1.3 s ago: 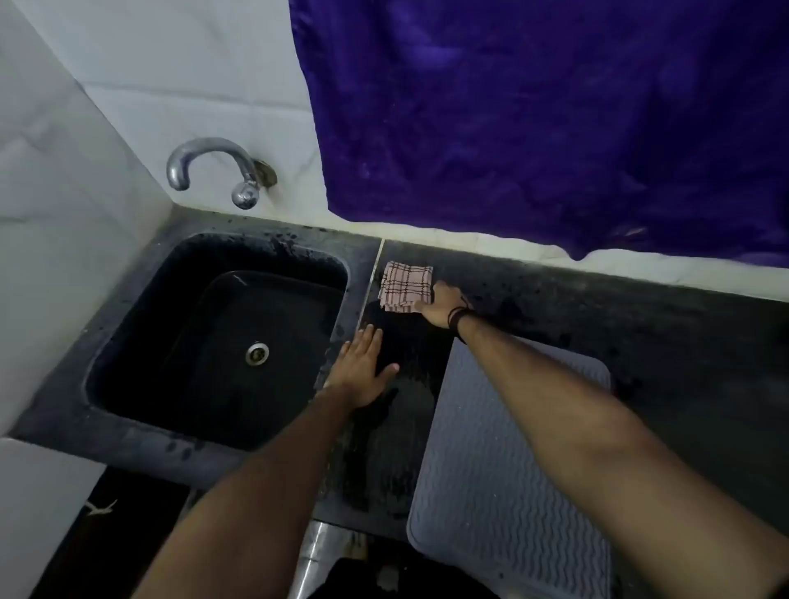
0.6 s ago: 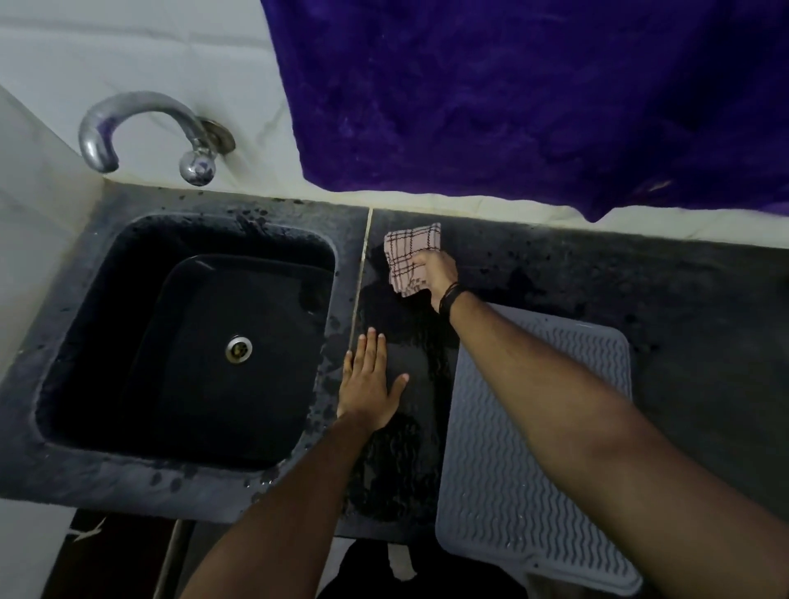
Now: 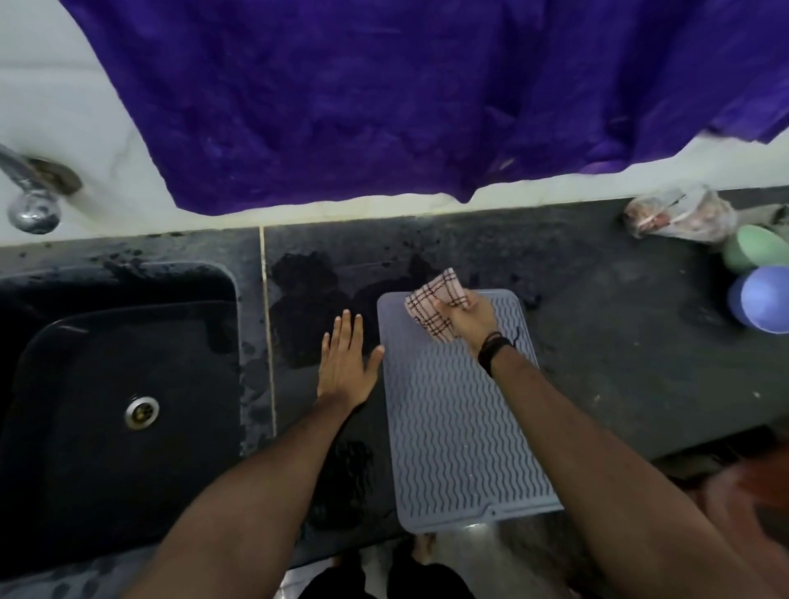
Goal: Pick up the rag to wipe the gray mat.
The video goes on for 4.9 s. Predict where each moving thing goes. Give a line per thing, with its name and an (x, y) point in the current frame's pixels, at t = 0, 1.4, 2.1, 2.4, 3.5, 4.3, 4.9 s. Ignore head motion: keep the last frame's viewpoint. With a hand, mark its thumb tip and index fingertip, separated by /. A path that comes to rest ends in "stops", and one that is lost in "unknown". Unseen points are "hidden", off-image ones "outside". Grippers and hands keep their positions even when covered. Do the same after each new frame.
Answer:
pink checkered rag: (436, 305) (393, 340) (392, 368) (389, 313) (393, 350) (390, 366) (383, 335)
right hand: (437, 303)/(438, 296) (408, 347)/(393, 321) (409, 379)/(396, 353) (403, 324)/(393, 299) (408, 350)/(397, 323) (406, 373)/(397, 340) (399, 338)/(389, 314)

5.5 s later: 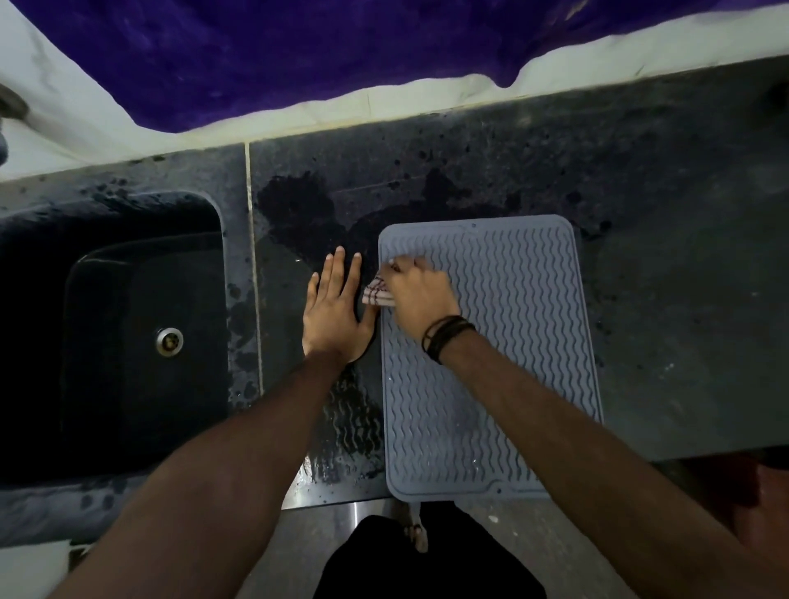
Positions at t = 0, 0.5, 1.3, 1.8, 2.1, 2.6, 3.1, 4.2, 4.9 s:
pink checkered rag: (380, 290) (388, 384) (387, 398) (388, 473) (380, 395) (392, 514) (392, 495) (393, 420) (394, 407)
left hand: (368, 299)/(351, 256) (376, 294)/(353, 256) (379, 298)/(350, 257) (379, 324)/(351, 284) (380, 326)/(349, 284) (380, 328)/(349, 285) (380, 368)/(348, 322) stops
right hand: (399, 294)/(387, 267) (411, 402)/(397, 365) (407, 416)/(396, 383) (408, 496)/(399, 455) (401, 408)/(391, 374) (417, 535)/(400, 498) (418, 514)/(402, 473) (416, 437)/(401, 397) (419, 419)/(398, 385)

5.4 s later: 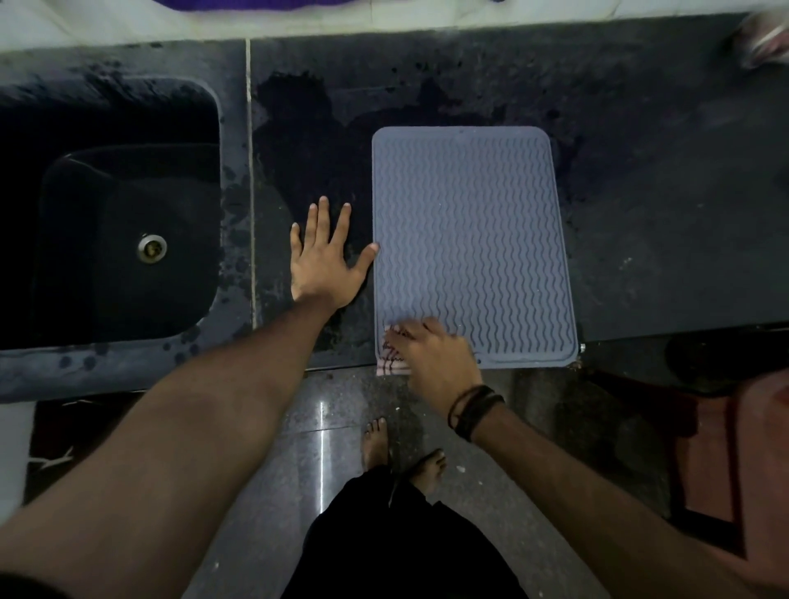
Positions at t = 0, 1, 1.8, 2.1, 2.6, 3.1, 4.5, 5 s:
pink checkered rag: (392, 359) (388, 225) (379, 225) (385, 286) (376, 213) (380, 161) (390, 211) (389, 199)
left hand: (371, 244)/(341, 205) (368, 241)/(341, 204) (367, 242)/(340, 205) (368, 243)/(342, 208) (368, 212)/(345, 171) (367, 200)/(345, 172) stops
right hand: (417, 369)/(394, 335) (410, 239)/(399, 217) (399, 238)/(387, 206) (402, 309)/(391, 271) (397, 224)/(385, 196) (401, 172)/(382, 141) (407, 216)/(389, 189) (409, 202)/(396, 173)

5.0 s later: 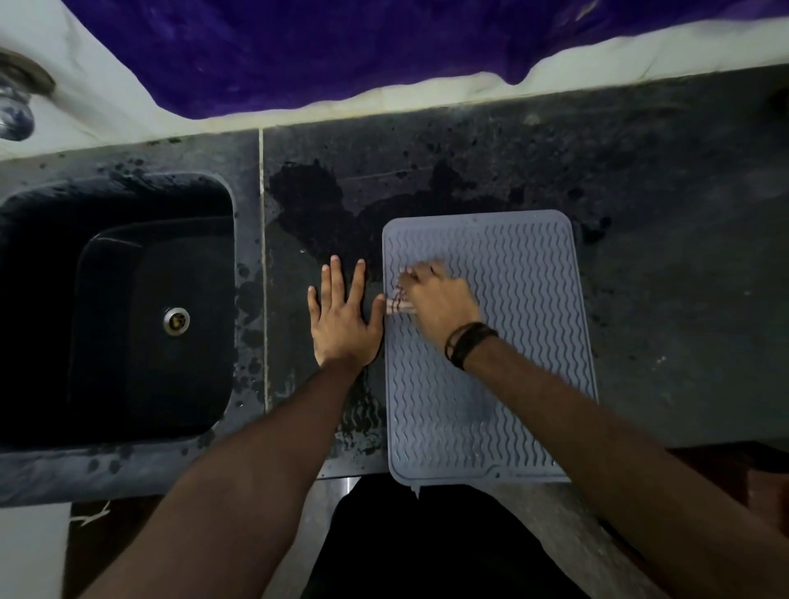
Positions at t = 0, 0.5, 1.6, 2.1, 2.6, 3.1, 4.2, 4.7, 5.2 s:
pink checkered rag: (399, 300) (398, 245) (400, 348) (400, 336) (407, 442) (398, 410) (431, 490) (425, 442) (414, 359)
left hand: (378, 296)/(355, 263) (378, 295)/(355, 262) (379, 297)/(355, 263) (381, 305)/(354, 268) (380, 336)/(359, 301) stops
right hand: (420, 305)/(407, 272) (425, 257)/(410, 231) (416, 366)/(405, 330) (414, 351)/(406, 321) (428, 469)/(418, 431) (417, 433)/(411, 393) (453, 501)/(435, 469) (446, 455)/(436, 417) (439, 373)/(421, 341)

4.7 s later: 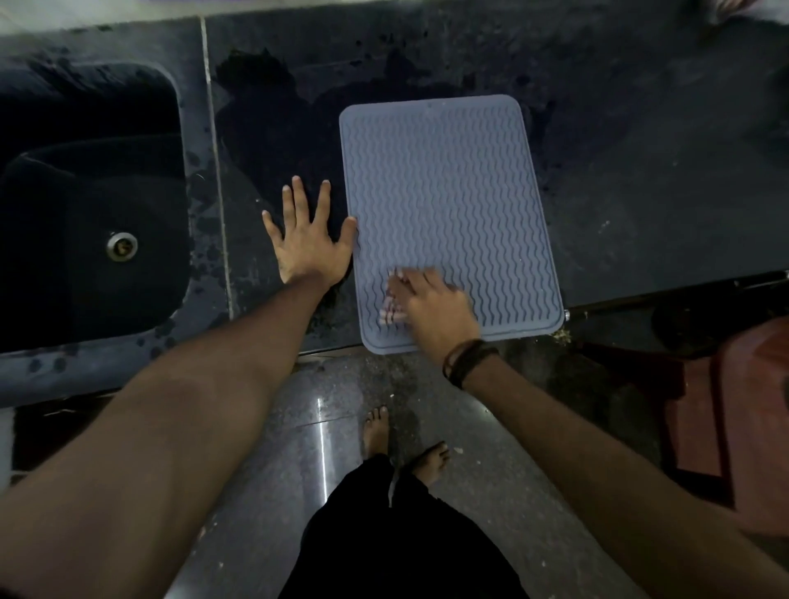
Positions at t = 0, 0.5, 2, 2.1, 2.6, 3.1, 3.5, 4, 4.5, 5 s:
pink checkered rag: (394, 308) (379, 221) (367, 163) (365, 178) (370, 154) (373, 200) (358, 113) (383, 127) (390, 177) (379, 130)
left hand: (349, 218)/(320, 184) (348, 218)/(320, 184) (349, 210)/(311, 179) (346, 196)/(307, 162) (345, 180)/(310, 147) stops
right hand: (415, 318)/(404, 283) (404, 232)/(384, 204) (391, 174)/(373, 151) (387, 192)/(372, 161) (389, 163)/(374, 137) (392, 202)/(377, 175) (383, 113)/(368, 96) (403, 132)/(389, 109) (409, 178)/(398, 158) (402, 138)/(394, 117)

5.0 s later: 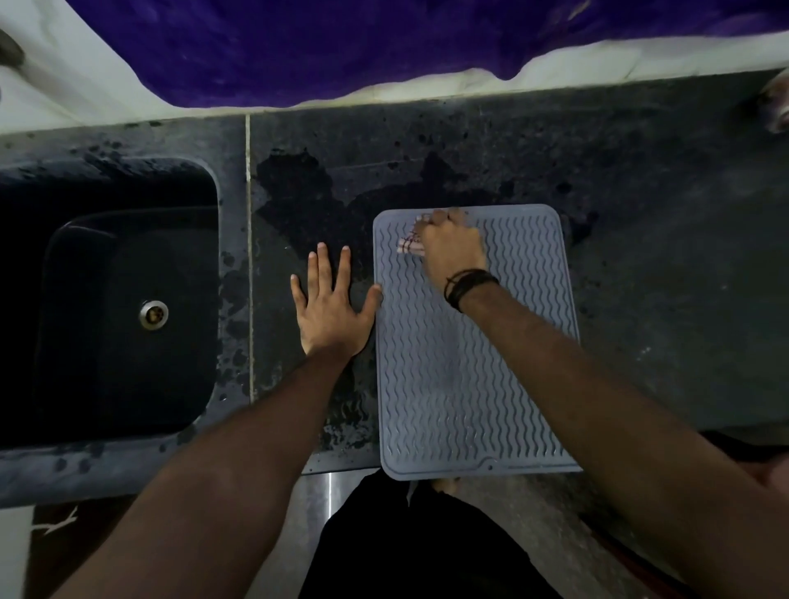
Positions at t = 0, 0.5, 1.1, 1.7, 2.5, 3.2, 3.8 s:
pink checkered rag: (413, 241) (413, 274) (426, 378) (415, 376) (420, 446) (423, 473) (440, 429)
left hand: (374, 285)/(340, 248) (375, 286)/(341, 248) (374, 287)/(340, 250) (374, 286)/(341, 249) (373, 329)/(355, 292) stops
right hand: (435, 251)/(429, 227) (437, 281)/(421, 257) (452, 400)/(437, 363) (439, 399)/(429, 361) (440, 467)/(432, 429) (447, 492)/(433, 453) (462, 440)/(452, 405)

